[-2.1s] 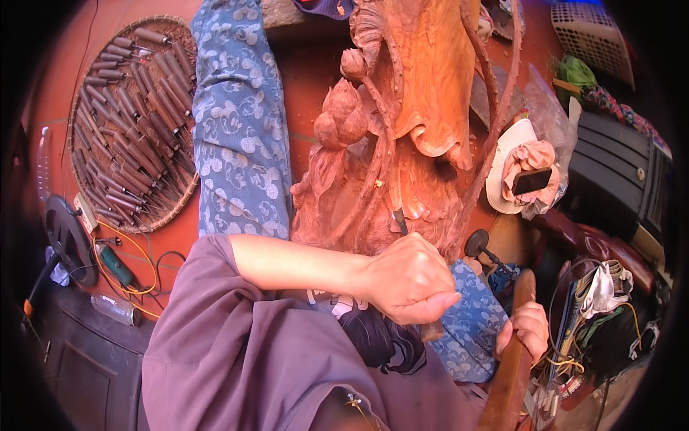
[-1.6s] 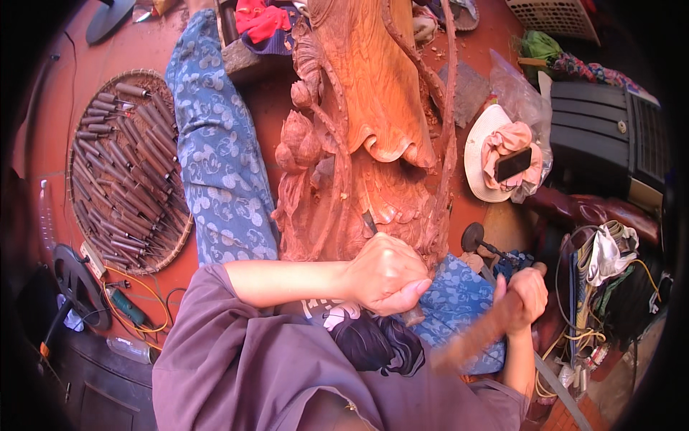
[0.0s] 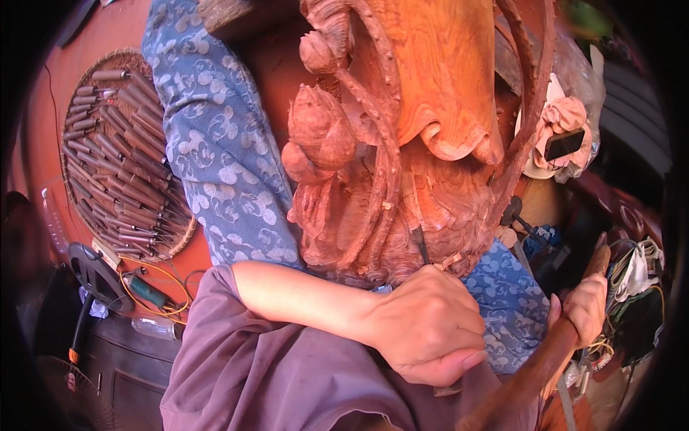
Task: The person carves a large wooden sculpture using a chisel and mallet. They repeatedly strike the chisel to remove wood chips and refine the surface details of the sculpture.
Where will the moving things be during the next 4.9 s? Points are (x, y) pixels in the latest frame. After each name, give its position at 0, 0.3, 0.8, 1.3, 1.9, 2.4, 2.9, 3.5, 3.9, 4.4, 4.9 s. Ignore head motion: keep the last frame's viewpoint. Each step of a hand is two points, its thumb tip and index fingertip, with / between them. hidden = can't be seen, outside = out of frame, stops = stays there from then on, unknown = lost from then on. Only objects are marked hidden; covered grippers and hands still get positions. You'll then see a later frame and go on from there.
metal carving chisel: (423, 254) (422, 247) (419, 239) (419, 237) (416, 229) (415, 226) (438, 256) (426, 253) (420, 246) (419, 240) (418, 238)
wooden club mallet: (549, 356) (537, 357) (521, 347) (532, 358) (512, 324) (539, 346) (537, 348) (546, 349) (530, 351) (542, 348) (545, 355)
left hand: (469, 358)/(443, 348) (461, 346)/(445, 340) (463, 335)/(443, 328) (460, 326)/(445, 320) (467, 314)/(444, 306) (477, 301)/(446, 297) (469, 359)/(453, 346) (477, 348)/(454, 343) (464, 341)/(445, 337) (459, 329)/(441, 328) (458, 325)/(444, 324)
right hand: (552, 291)/(570, 308) (553, 290)/(562, 307) (552, 284)/(559, 299) (550, 289)/(556, 305) (546, 277)/(554, 293) (544, 279)/(553, 291) (550, 280)/(560, 293) (553, 279)/(568, 291) (555, 280)/(567, 300) (548, 284)/(559, 302) (543, 296)/(557, 318)

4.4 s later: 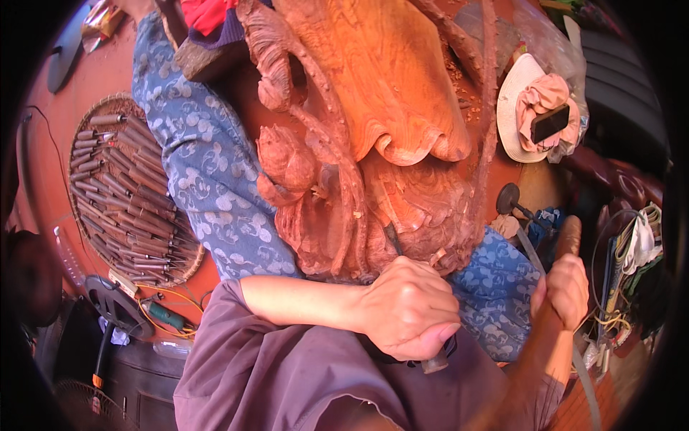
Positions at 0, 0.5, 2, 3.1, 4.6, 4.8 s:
metal carving chisel: (398, 248) (398, 246) (392, 233) (411, 260) (401, 253) (400, 253)
wooden club mallet: (540, 339) (544, 346) (518, 306) (503, 344) (531, 337) (538, 338)
left hand: (443, 327)/(429, 327) (444, 324)/(432, 323) (454, 298)/(435, 302) (455, 358)/(434, 344) (456, 339)/(440, 336) (457, 335)/(440, 333)
right hand: (542, 274)/(553, 292) (537, 287)/(553, 308) (547, 262)/(553, 275) (517, 293)/(543, 302) (536, 275)/(550, 291) (537, 274)/(550, 287)

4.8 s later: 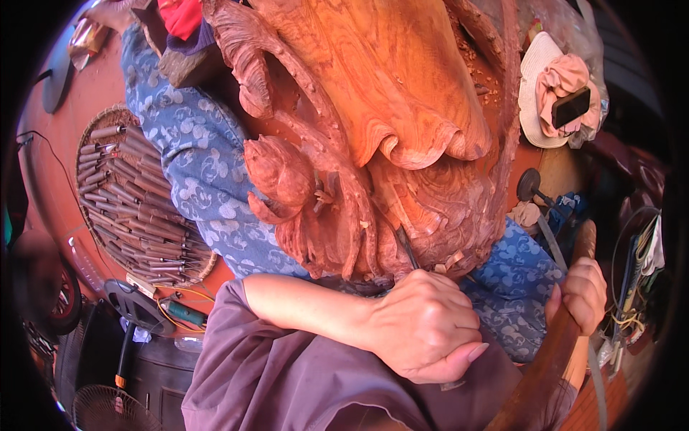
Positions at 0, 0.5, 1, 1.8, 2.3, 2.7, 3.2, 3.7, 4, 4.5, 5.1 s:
metal carving chisel: (412, 259) (418, 269) (417, 263) (409, 250) (412, 254) (411, 249) (407, 248) (406, 245) (406, 243) (403, 238) (409, 249)
wooden club mallet: (553, 347) (551, 346) (556, 350) (537, 339) (556, 346) (538, 338) (532, 336) (548, 341) (534, 326) (539, 329) (551, 339)
left hand: (468, 349)/(453, 343) (473, 364)/(458, 355) (475, 352)/(463, 346) (471, 339)/(458, 334) (476, 344)/(463, 339) (471, 336)/(455, 333) (468, 334)/(451, 330) (468, 328)/(455, 323) (467, 324)/(453, 321) (468, 310)/(453, 309) (474, 337)/(461, 329)
right hand: (557, 277)/(569, 294) (551, 278)/(568, 292) (555, 276)/(568, 293) (553, 274)/(567, 290) (546, 286)/(566, 297) (555, 270)/(568, 288) (554, 273)/(568, 291) (553, 270)/(567, 286) (555, 268)/(568, 287) (552, 262)/(565, 276) (550, 271)/(568, 281)

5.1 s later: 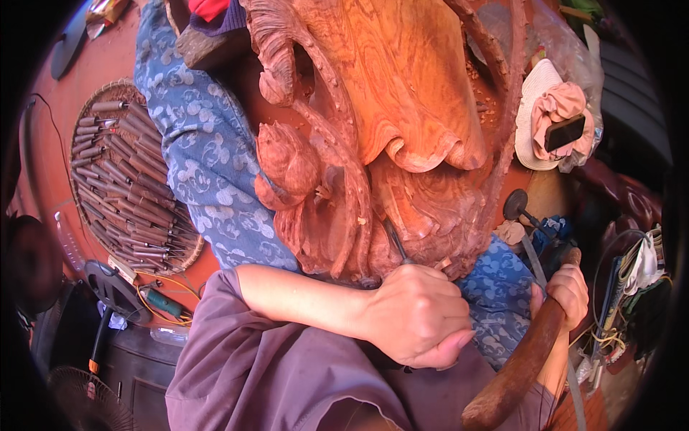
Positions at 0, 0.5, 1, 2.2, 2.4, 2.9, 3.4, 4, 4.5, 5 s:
metal carving chisel: (402, 251) (401, 251) (398, 249) (399, 243) (394, 239) (393, 239) (392, 240) (407, 300) (399, 356) (399, 336)
wooden club mallet: (533, 347) (535, 346) (517, 332) (535, 349) (521, 343) (517, 335) (504, 327) (524, 352) (511, 325) (517, 313)
left hand: (460, 339)/(448, 331) (462, 334)/(447, 332) (454, 326)/(442, 324) (457, 324)/(443, 321) (453, 319)/(437, 318) (446, 314)/(432, 309) (445, 307)/(427, 305) (448, 384)/(430, 364) (436, 417)/(452, 398) (451, 404)/(448, 386)
right hand: (534, 283)/(552, 293) (528, 287)/(548, 300) (536, 274)/(552, 287) (532, 279)/(549, 289) (534, 275)/(549, 287) (538, 273)/(550, 285) (543, 270)/(551, 284) (560, 310)/(557, 333) (537, 317)/(542, 315) (544, 312)/(548, 303)

